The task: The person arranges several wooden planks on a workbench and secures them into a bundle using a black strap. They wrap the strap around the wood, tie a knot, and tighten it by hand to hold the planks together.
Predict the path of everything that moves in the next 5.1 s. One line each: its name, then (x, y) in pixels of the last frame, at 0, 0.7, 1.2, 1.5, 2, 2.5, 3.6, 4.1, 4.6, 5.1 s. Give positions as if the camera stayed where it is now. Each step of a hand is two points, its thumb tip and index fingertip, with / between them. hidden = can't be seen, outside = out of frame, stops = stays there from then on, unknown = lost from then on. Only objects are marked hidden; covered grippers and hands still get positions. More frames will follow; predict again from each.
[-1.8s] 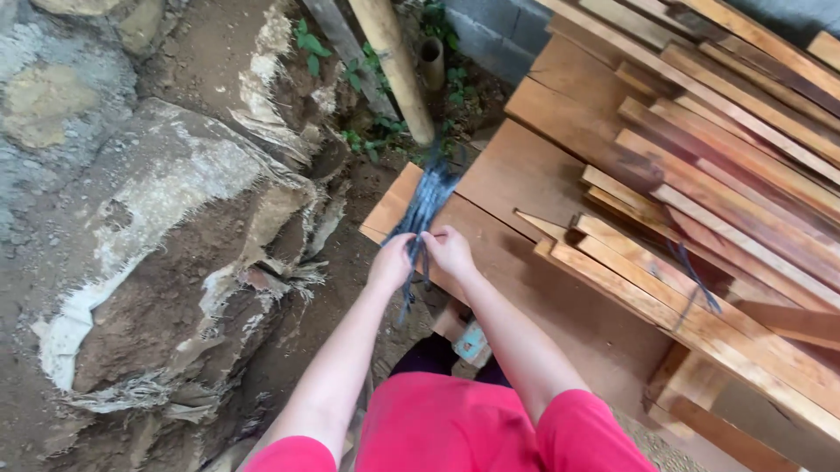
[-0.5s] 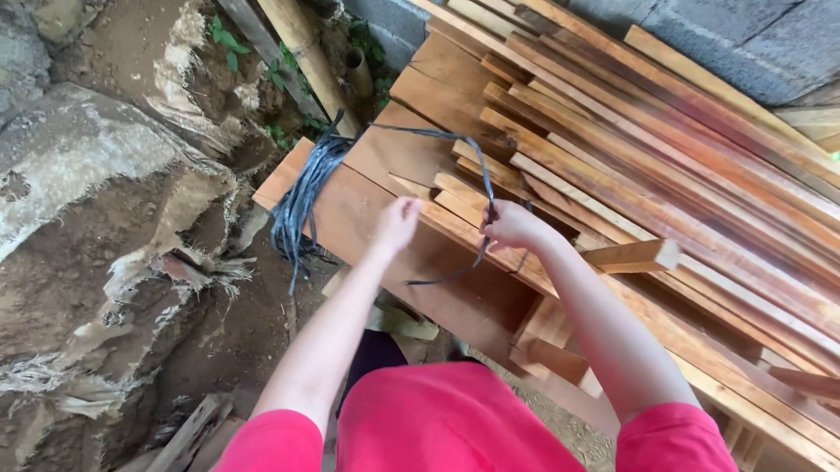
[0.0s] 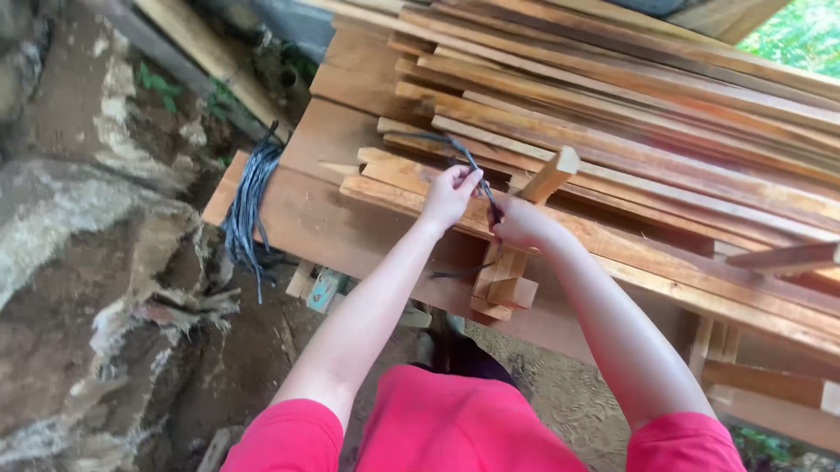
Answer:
black plastic strap: (480, 181) (631, 222) (664, 305) (677, 333) (606, 352) (626, 327) (655, 315) (686, 301) (672, 274) (703, 268)
left hand: (482, 172)/(481, 173) (641, 226)/(632, 222) (671, 318)/(654, 321) (662, 353)/(647, 354) (611, 254)/(604, 253) (648, 245)/(613, 247) (672, 258)/(664, 257) (670, 258)/(669, 254) (674, 251)/(663, 255) (676, 247)/(668, 253)
right hand: (491, 231)/(488, 227) (644, 266)/(629, 250) (654, 245)/(644, 239) (650, 259)/(638, 253) (601, 329)/(590, 330) (611, 314)/(600, 319) (641, 306)/(624, 329) (694, 293)/(689, 311) (682, 274)/(671, 266) (726, 235)/(707, 239)

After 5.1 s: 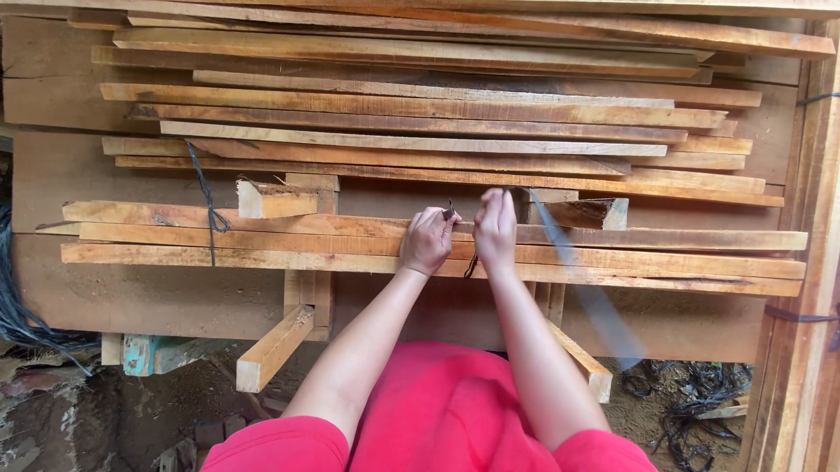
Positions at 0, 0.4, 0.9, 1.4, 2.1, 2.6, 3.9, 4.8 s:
black plastic strap: (483, 236) (458, 213) (457, 229) (467, 225) (498, 233) (487, 207) (479, 220) (475, 214)
left hand: (453, 217)/(452, 222) (458, 220)/(452, 229) (452, 211)/(454, 223) (448, 173)/(456, 188) (477, 180)/(484, 191) (482, 191)/(484, 211) (479, 201)/(462, 225) (476, 215)/(474, 215)
right hand: (496, 193)/(480, 202) (444, 161)/(431, 176) (449, 241)/(454, 232) (465, 241)/(457, 244) (496, 253)/(489, 253) (487, 221)/(478, 218) (482, 206)/(475, 217) (481, 222)/(477, 211)

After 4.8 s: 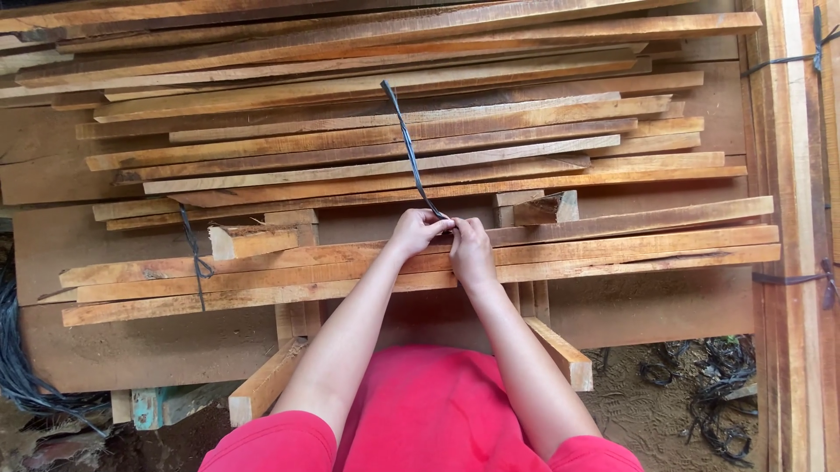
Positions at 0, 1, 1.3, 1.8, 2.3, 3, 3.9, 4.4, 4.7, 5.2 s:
left hand: (451, 225)/(450, 226) (455, 218)/(451, 223) (452, 216)/(450, 227) (447, 210)/(447, 212) (451, 224)/(449, 233) (449, 222)/(454, 228) (453, 219)/(453, 224) (457, 214)/(460, 226) (448, 207)/(455, 220) (450, 220)/(456, 226)
right hand: (456, 231)/(451, 222) (447, 239)/(446, 232) (458, 220)/(455, 216) (450, 258)/(446, 261) (450, 258)/(446, 259) (450, 264)/(445, 269) stops

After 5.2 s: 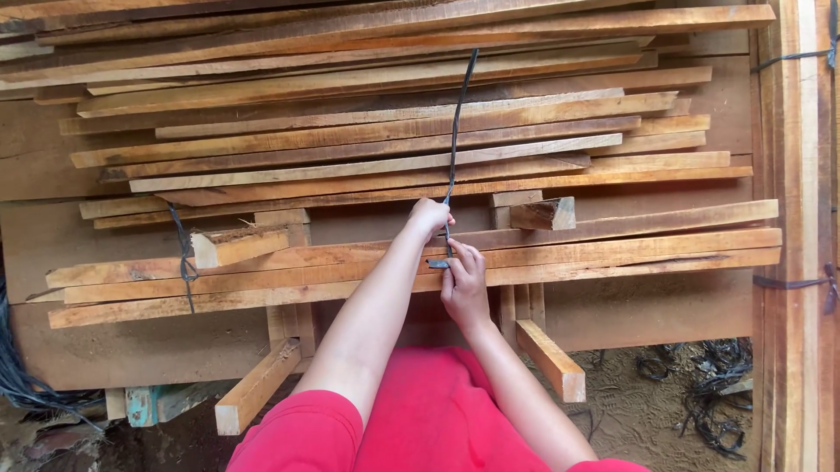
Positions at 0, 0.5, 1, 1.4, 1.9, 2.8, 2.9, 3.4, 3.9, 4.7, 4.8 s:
black plastic strap: (448, 239) (445, 232) (448, 230) (451, 224) (447, 231) (452, 228) (452, 229) (450, 223) (450, 215) (453, 222) (452, 222)
left hand: (447, 217)/(453, 223) (450, 209)/(455, 220) (451, 225)/(451, 225) (442, 227)/(452, 231) (449, 228)/(449, 228) (444, 226)/(450, 228) (445, 224)/(451, 227) (441, 204)/(439, 209) (453, 186)/(451, 190) (448, 223)/(452, 218) (447, 226)/(450, 222)
right hand: (448, 266)/(442, 265) (435, 260)/(439, 259) (452, 242)/(446, 247) (456, 217)/(446, 230) (438, 266)/(438, 250) (448, 235)/(445, 239) (453, 232)/(450, 235) (455, 216)/(453, 217) (445, 217)/(445, 220) (453, 214)/(448, 221) (452, 217)/(450, 221)

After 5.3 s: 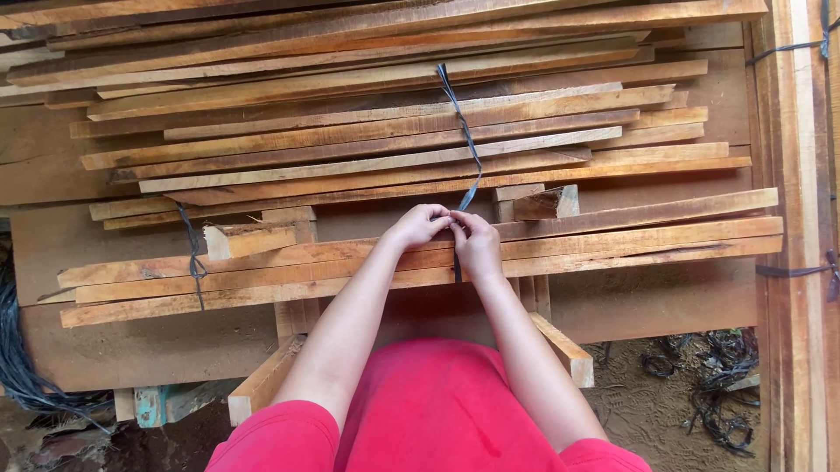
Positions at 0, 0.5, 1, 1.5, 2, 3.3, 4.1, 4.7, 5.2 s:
left hand: (449, 222)/(451, 223) (451, 225)/(453, 223) (453, 223)/(452, 222) (451, 223)/(451, 221) (451, 224)/(451, 221) (455, 214)/(453, 222) (456, 206)/(449, 217) stops
right hand: (452, 226)/(449, 215) (461, 227)/(455, 221) (460, 230)/(462, 232) (459, 230)/(463, 216) (456, 232)/(455, 225) (459, 234)/(467, 244) (453, 241)/(456, 248) (461, 233)/(453, 239) (447, 236)/(439, 244)

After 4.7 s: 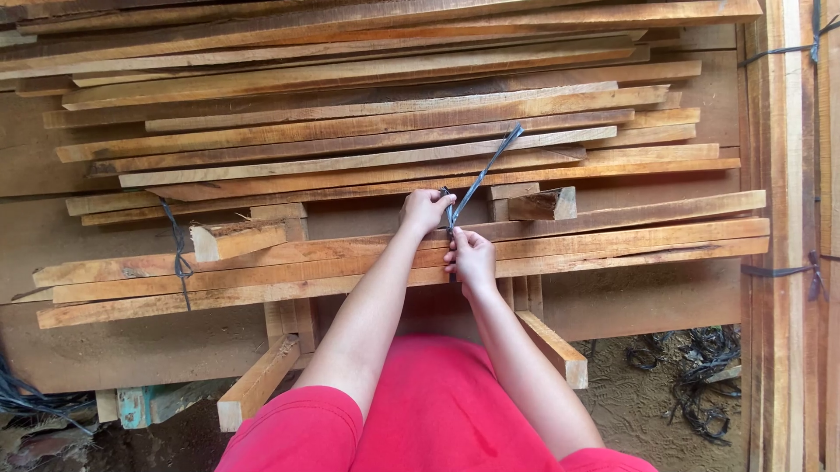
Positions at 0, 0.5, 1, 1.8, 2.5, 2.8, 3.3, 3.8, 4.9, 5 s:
left hand: (454, 200)/(448, 206) (454, 199)/(451, 203) (454, 200)/(449, 205) (454, 198)/(452, 200) (453, 196)/(451, 199) (453, 193)/(451, 198) (453, 192)/(451, 192) (454, 191)/(447, 198) (375, 237)/(361, 228) (374, 237)/(361, 228)
right hand: (459, 229)/(451, 236) (445, 233)/(437, 240) (456, 235)/(448, 235) (457, 236)/(446, 240) (453, 227)/(451, 242) (459, 236)/(451, 239) (447, 247)/(443, 253) (447, 253)/(447, 261) (440, 216)/(448, 218) (440, 216)/(449, 218)

